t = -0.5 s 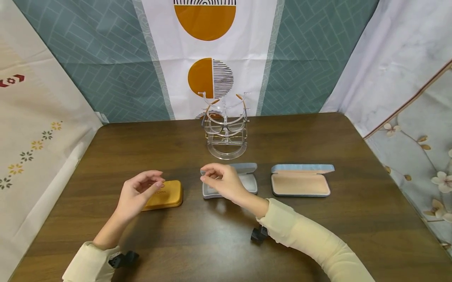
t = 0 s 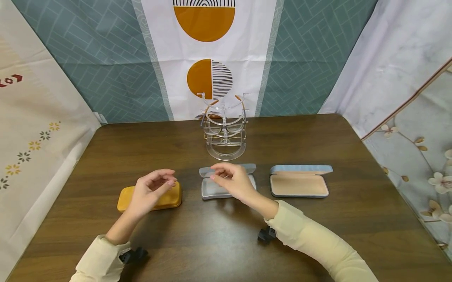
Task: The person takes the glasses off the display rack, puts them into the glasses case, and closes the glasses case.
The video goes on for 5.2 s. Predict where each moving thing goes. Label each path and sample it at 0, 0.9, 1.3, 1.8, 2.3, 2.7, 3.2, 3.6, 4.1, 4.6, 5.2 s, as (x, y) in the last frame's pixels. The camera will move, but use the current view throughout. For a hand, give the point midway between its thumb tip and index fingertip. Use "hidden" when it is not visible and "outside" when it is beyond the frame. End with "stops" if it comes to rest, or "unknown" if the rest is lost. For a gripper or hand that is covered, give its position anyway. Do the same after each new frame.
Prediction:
left hand: (171, 178) (189, 173) (195, 169) (193, 157) (189, 144) (187, 135) (192, 127) (193, 123) (198, 121) stops
right hand: (209, 174) (226, 169) (231, 164) (240, 154) (245, 139) (246, 131) (245, 125) (245, 122) (243, 120) stops

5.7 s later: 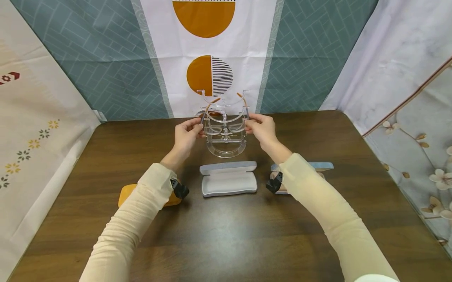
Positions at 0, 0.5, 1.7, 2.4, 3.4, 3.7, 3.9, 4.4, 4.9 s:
grey-framed glasses with orange temple tips: (225, 125) (225, 127) (224, 138) (223, 145) (222, 152) (224, 155) (224, 157) (225, 161) (226, 161)
left hand: (199, 121) (199, 123) (197, 133) (194, 141) (194, 148) (195, 150) (195, 151) (196, 154) (198, 157)
right hand: (245, 117) (245, 120) (246, 132) (245, 140) (245, 149) (246, 151) (246, 152) (247, 154) (249, 155)

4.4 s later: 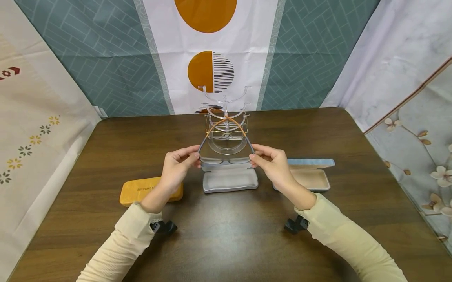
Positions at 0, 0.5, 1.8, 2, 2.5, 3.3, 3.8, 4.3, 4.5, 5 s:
left hand: (197, 151) (199, 154) (203, 158) stops

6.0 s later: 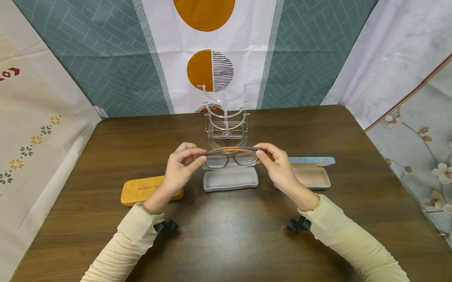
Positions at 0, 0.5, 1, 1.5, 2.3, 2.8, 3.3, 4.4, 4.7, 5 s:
grey-framed glasses with orange temple tips: (230, 157) (230, 159) (231, 161) (232, 162) (232, 166) (232, 168) (232, 171) (231, 176) stops
left hand: (203, 156) (203, 156) (204, 158) (207, 165) (209, 171) (209, 173) (209, 177) (210, 182) stops
right hand: (253, 150) (252, 152) (253, 154) (254, 155) (254, 158) (254, 168) (253, 172) (249, 177) stops

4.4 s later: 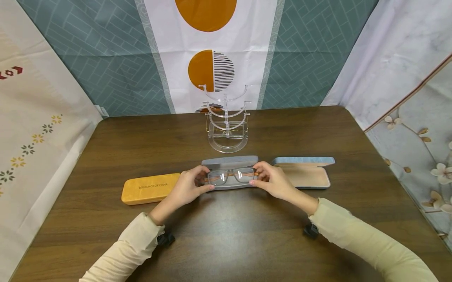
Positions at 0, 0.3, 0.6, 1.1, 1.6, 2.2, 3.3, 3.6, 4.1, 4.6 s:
left hand: (210, 181) (210, 180) (211, 180) (212, 180) (211, 180) (208, 179) (203, 158) (208, 157) (210, 161) (211, 163)
right hand: (250, 176) (250, 176) (249, 177) (249, 177) (249, 178) (251, 177) (250, 156) (247, 154) (243, 159) (243, 160)

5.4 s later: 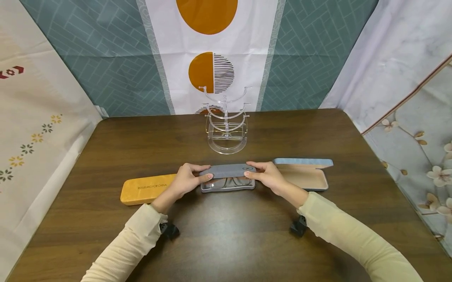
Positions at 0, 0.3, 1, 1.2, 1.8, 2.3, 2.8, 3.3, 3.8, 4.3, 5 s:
left hand: (210, 172) (210, 174) (209, 175) (210, 176) (209, 180) (209, 180) (204, 167) (199, 146) (197, 130) (198, 125) (205, 128)

